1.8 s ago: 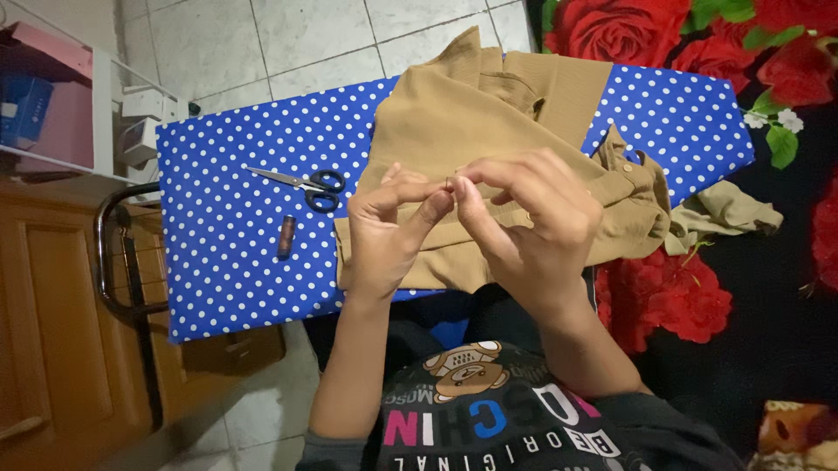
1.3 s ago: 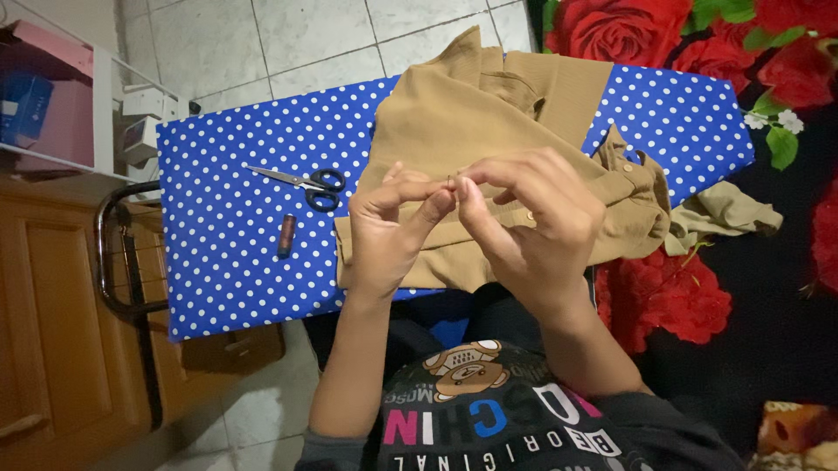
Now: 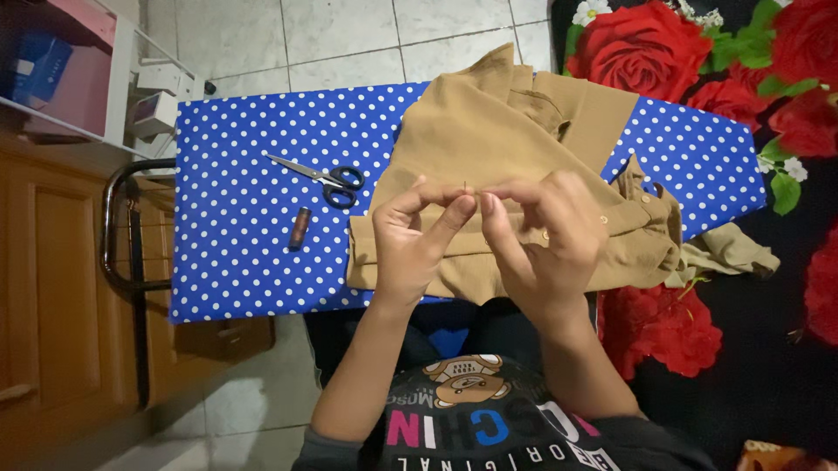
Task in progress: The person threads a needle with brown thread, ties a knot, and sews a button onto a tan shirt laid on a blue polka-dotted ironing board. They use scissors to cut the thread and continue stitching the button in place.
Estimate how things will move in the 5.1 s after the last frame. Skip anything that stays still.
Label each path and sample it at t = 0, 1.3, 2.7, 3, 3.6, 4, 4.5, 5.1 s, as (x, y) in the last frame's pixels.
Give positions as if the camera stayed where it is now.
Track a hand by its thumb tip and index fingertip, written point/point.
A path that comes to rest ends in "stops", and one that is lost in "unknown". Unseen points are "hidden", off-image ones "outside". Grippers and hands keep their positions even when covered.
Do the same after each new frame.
sewing needle: (466, 188) (475, 195) (475, 198) (479, 196) (470, 196) (450, 197) (451, 180) (463, 176)
left hand: (472, 204)/(469, 198) (477, 210)/(479, 207) (477, 213)/(477, 209) (479, 210)/(477, 192) (475, 206)/(467, 212) (460, 205)/(461, 208) (459, 189)/(462, 188) (469, 192)/(463, 175)
right hand: (491, 194)/(498, 188) (493, 200)/(502, 192) (496, 198)/(505, 194) (495, 203)/(500, 195) (487, 210)/(487, 199) (473, 214)/(481, 205) (477, 196)/(483, 179) (517, 176)/(519, 169)

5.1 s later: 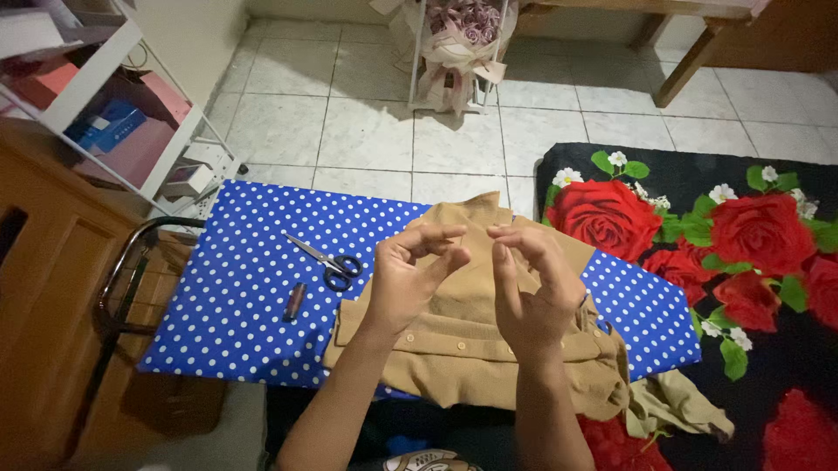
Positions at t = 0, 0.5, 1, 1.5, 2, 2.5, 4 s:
sewing needle: (462, 241) (457, 249) (456, 247) (462, 248) (463, 252) (465, 221) (470, 218)
left hand: (465, 253)/(462, 241) (456, 264)/(455, 258) (449, 256)/(456, 252) (458, 261)/(459, 259) (466, 267)/(465, 261) (466, 231)/(471, 224) (469, 233)/(468, 224)
right hand: (502, 242)/(504, 237) (482, 250)/(485, 243) (463, 247)/(471, 240) (469, 251)/(477, 243) (474, 255)/(479, 246) (478, 217)/(478, 213) (482, 219)/(483, 212)

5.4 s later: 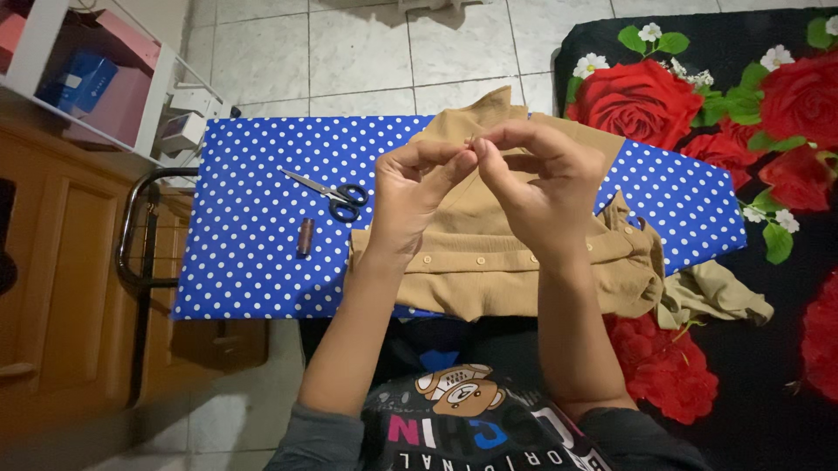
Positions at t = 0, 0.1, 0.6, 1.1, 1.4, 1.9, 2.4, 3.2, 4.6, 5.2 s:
sewing needle: (470, 143) (471, 143) (473, 145) (472, 147) (472, 146) (471, 148) (471, 151) (473, 168) (460, 190) (498, 224)
left hand: (470, 161)/(467, 151) (470, 161)/(467, 151) (471, 161)/(468, 152) (473, 163)/(470, 154) (472, 163)/(470, 154) (472, 165)/(468, 155) (472, 169)/(469, 156) (472, 184)/(462, 172) (442, 200)/(438, 199) (373, 236)/(361, 237)
right hand: (484, 140)/(485, 131) (484, 140)/(485, 131) (485, 141)/(489, 133) (485, 142)/(489, 133) (484, 143)/(488, 135) (485, 143)/(488, 135) (487, 145)/(489, 136) (483, 161)/(479, 153) (481, 166)/(476, 172) (502, 215)/(498, 220)

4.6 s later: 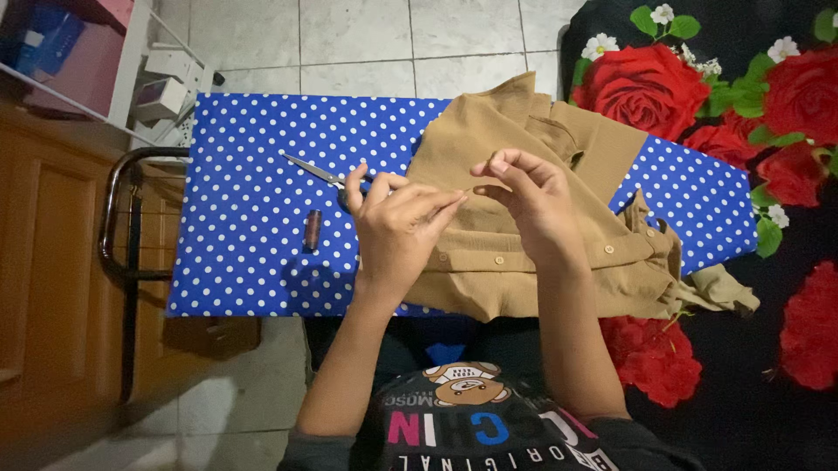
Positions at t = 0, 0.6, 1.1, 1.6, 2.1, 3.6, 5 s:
brown thread spool: (313, 230) (313, 230) (313, 230) (313, 230) (313, 230) (518, 232) (543, 216)
sewing needle: (477, 188) (509, 220) (469, 215) hidden hidden hidden hidden
left hand: (459, 200)/(455, 199) (380, 232)/(368, 233) (290, 259)/(285, 259) (235, 262)/(239, 258) (238, 266)/(244, 262) (405, 156)/(405, 157) (214, 151)/(213, 160)
right hand: (501, 163)/(494, 170) (514, 211)/(509, 216) (467, 209)/(467, 213) (432, 201)/(436, 200) (324, 194)/(306, 176) (551, 209)/(560, 223) (542, 227)/(543, 201)

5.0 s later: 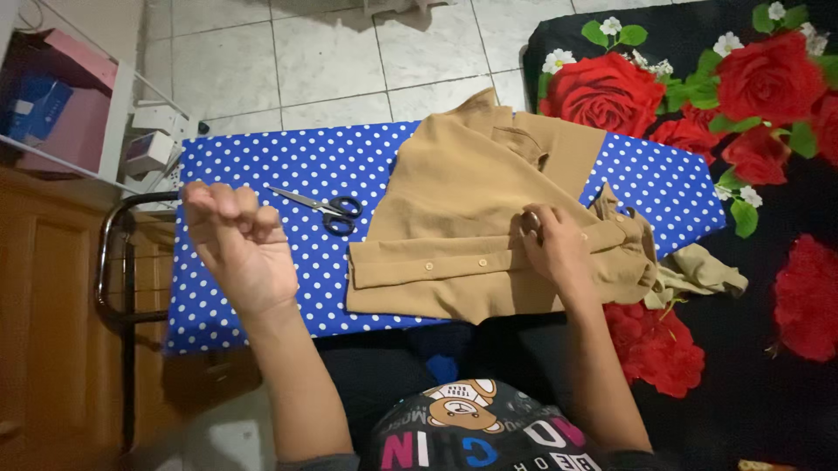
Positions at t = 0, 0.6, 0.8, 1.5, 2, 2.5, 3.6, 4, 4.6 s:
brown thread spool: (530, 222) (550, 210) (543, 209) (537, 204) (541, 205) (557, 194) (585, 119) (628, 110) (412, 200)
left hand: (211, 196)/(210, 204) (126, 224)/(144, 221) (115, 228)/(134, 222) (138, 223)/(152, 217) (142, 225)/(166, 226) (176, 215)/(193, 216) (537, 234)/(530, 235) (486, 217)/(486, 217) (289, 246)/(290, 245)
right hand: (530, 232)/(528, 208) (543, 214)/(552, 206) (553, 207)/(555, 207) (536, 203)/(542, 201) (528, 202)/(528, 197) (553, 214)/(552, 208) (585, 125)/(585, 110) (629, 115)/(629, 100) (412, 215)/(409, 194)

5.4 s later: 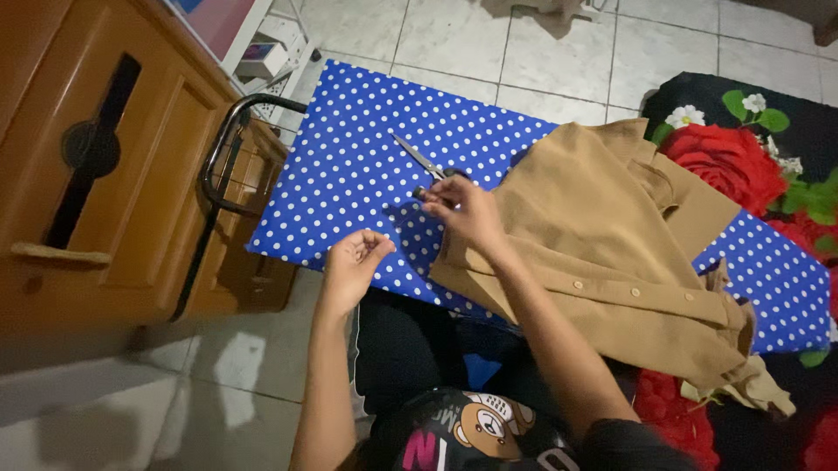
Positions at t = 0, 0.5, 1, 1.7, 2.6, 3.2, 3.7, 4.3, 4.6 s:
black-handled scissors: (435, 173) (433, 171) (454, 177) (463, 234) (442, 223) (441, 216) (432, 214) (441, 209) (444, 194)
brown thread spool: (433, 198) (415, 212) stops
left hand: (391, 242)/(392, 244) (392, 255)/(393, 257) (392, 263)/(390, 265) (399, 263)/(397, 264) (405, 272)/(405, 275) (400, 276)/(401, 277) (404, 284)/(407, 287) (404, 275)/(402, 275) (391, 273)/(389, 274)
right hand: (425, 207)/(433, 195) (439, 190)/(445, 171) (468, 195)/(473, 178) (474, 220)/(487, 257) (446, 213)/(465, 240) (442, 202)/(462, 235) (436, 211)/(456, 237) (446, 193)/(458, 234) (445, 202)/(466, 224)

